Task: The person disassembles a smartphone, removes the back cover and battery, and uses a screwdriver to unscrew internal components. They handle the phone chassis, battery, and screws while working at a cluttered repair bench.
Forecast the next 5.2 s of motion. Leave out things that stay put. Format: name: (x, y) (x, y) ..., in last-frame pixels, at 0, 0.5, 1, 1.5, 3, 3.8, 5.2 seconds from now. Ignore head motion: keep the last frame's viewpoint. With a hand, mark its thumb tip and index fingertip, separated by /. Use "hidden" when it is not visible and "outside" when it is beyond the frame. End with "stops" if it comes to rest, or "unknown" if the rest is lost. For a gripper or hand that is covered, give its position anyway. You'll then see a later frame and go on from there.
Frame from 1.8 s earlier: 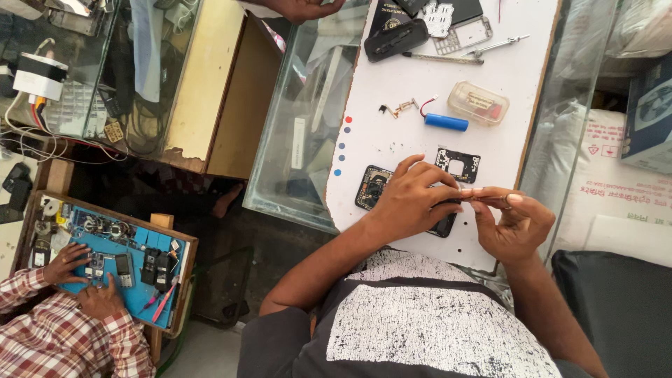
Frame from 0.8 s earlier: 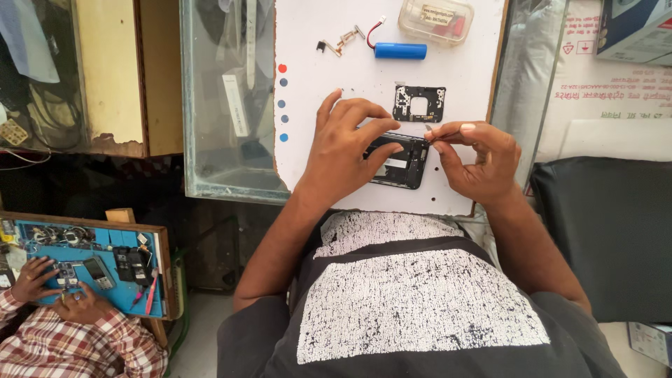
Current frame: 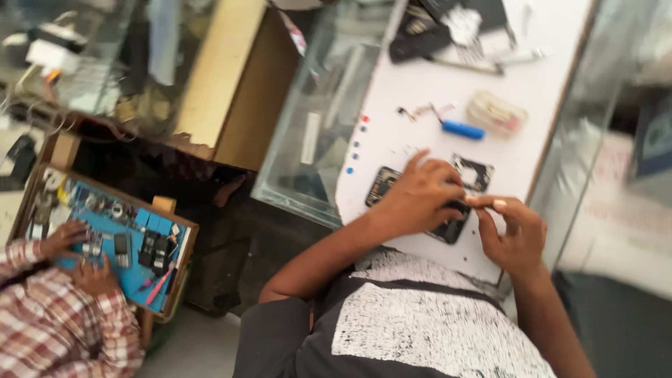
thin precision screwdriver: (488, 204) (487, 203) (500, 201) (516, 197) (524, 199) (559, 106) (555, 127)
left hand: (459, 219)/(461, 199) (460, 219)/(459, 202) (471, 206)/(474, 198) (474, 202)/(475, 195) (469, 206)/(474, 198) (431, 161)/(427, 155) (453, 198)/(452, 188)
right hand: (475, 210)/(500, 198) (477, 209)/(503, 197) (487, 208)/(521, 197) (501, 202)/(547, 198) (517, 202)/(563, 199) (513, 141)/(548, 100) (526, 122)/(553, 105)

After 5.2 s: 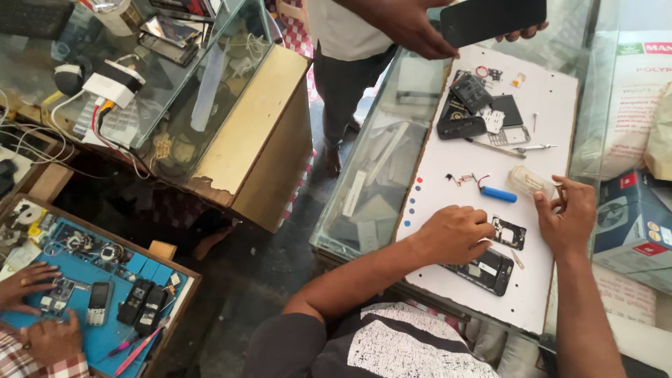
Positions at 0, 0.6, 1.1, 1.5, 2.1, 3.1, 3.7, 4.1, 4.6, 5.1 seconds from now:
light green smartphone: (494, 18) (494, 18) (462, 103) (410, 75) (431, 86) (538, 126) (549, 125) (559, 144) (567, 150) (569, 157)
thin precision screwdriver: (560, 195) (546, 197) (533, 198) (540, 202) (538, 206) (584, 211) stops
left hand: (488, 245)/(486, 237) (467, 180)/(468, 157) (438, 122)/(454, 82) (340, 69)/(395, 49) (371, 69)/(417, 52) (487, 121)/(465, 109) (491, 134)/(476, 110) (487, 131)/(506, 120) (504, 141)/(513, 129) (506, 161)/(505, 131)
right hand: (536, 190)/(555, 179) (528, 196)/(524, 185) (521, 196)/(523, 187) (525, 199)/(530, 190) (522, 204)/(534, 193) (514, 166)/(527, 141) (536, 157)/(548, 134) (542, 175)/(543, 150) (530, 176)/(523, 152) (512, 202)/(516, 156)

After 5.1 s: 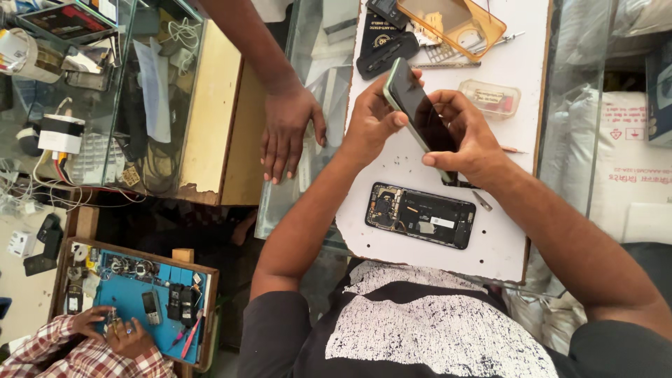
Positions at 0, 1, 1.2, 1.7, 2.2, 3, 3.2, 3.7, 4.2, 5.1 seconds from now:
light green smartphone: (421, 118) (413, 128) (412, 132) (413, 138) (418, 142) (425, 144) (426, 144) (425, 139) (413, 134) (418, 126)
left hand: (402, 119)/(409, 74) (408, 139)/(407, 87) (404, 142)/(404, 89) (405, 150)/(392, 83) (417, 155)/(404, 90) (417, 161)/(409, 89) (418, 159)/(412, 87) (415, 155)/(405, 82) (402, 156)/(393, 78) (392, 151)/(389, 73)
right hand: (423, 162)/(426, 102) (419, 170)/(420, 105) (414, 174)/(419, 108) (418, 174)/(422, 113) (425, 181)/(432, 123) (428, 181)/(436, 119) (430, 180)/(438, 119) (429, 174)/(438, 113) (419, 173)/(430, 107) (423, 159)/(438, 97)

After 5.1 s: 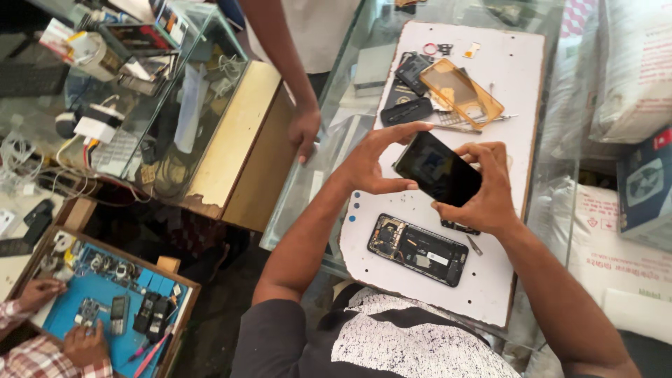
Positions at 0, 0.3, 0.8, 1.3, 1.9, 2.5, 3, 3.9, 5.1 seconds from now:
left hand: (414, 187)/(425, 123) (412, 190)/(423, 130) (412, 199)/(421, 143) (412, 195)/(424, 139) (417, 190)/(430, 136) (425, 188)/(436, 134) (431, 193)/(435, 128) (437, 160)/(429, 124) (434, 174)/(431, 133)
right hand: (436, 203)/(459, 153) (438, 203)/(457, 154) (440, 207)/(456, 157) (447, 205)/(461, 154) (448, 204)/(465, 154) (455, 203)/(468, 154) (448, 207)/(462, 155) (451, 204)/(449, 164) (443, 197)/(450, 155)

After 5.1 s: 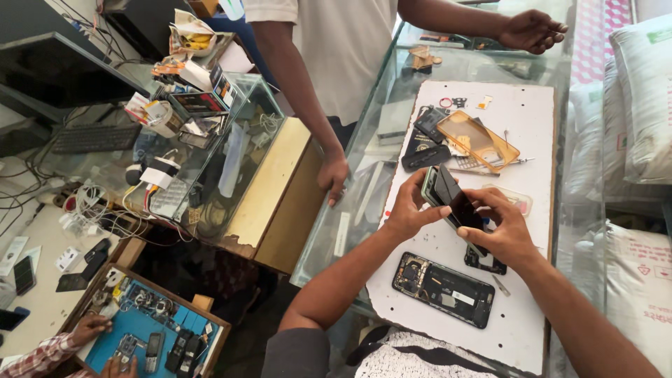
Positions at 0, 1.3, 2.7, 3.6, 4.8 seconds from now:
light green smartphone: (455, 207) (466, 218) (460, 211) (465, 208) (452, 192)
left hand: (448, 210)/(443, 174) (466, 250)/(469, 184) (458, 238)/(458, 179) (463, 239)/(462, 169) (456, 220)/(453, 161)
right hand: (458, 232)/(463, 194) (471, 254)/(474, 201) (477, 246)/(481, 197) (486, 240)/(489, 192) (459, 240)/(473, 188)

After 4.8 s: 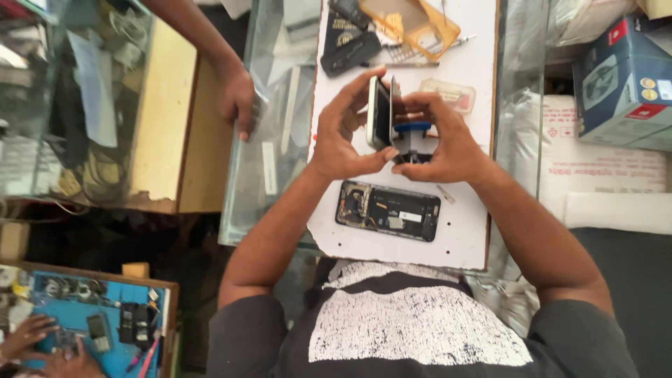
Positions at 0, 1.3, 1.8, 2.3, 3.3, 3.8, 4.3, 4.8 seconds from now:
light green smartphone: (382, 116) (382, 125) (351, 102) (307, 87) (272, 75) (270, 78) (272, 74) (269, 87)
left hand: (392, 153)/(377, 73) (382, 169)/(378, 87) (340, 127)/(345, 57) (279, 102)/(297, 43) (243, 87)/(250, 27) (229, 77)/(265, 36) (238, 73)/(278, 54) (232, 75)/(280, 57)
right hand: (398, 171)/(405, 102) (388, 167)/(406, 105) (395, 182)/(395, 102) (393, 173)/(388, 115) (393, 158)/(388, 124) stops

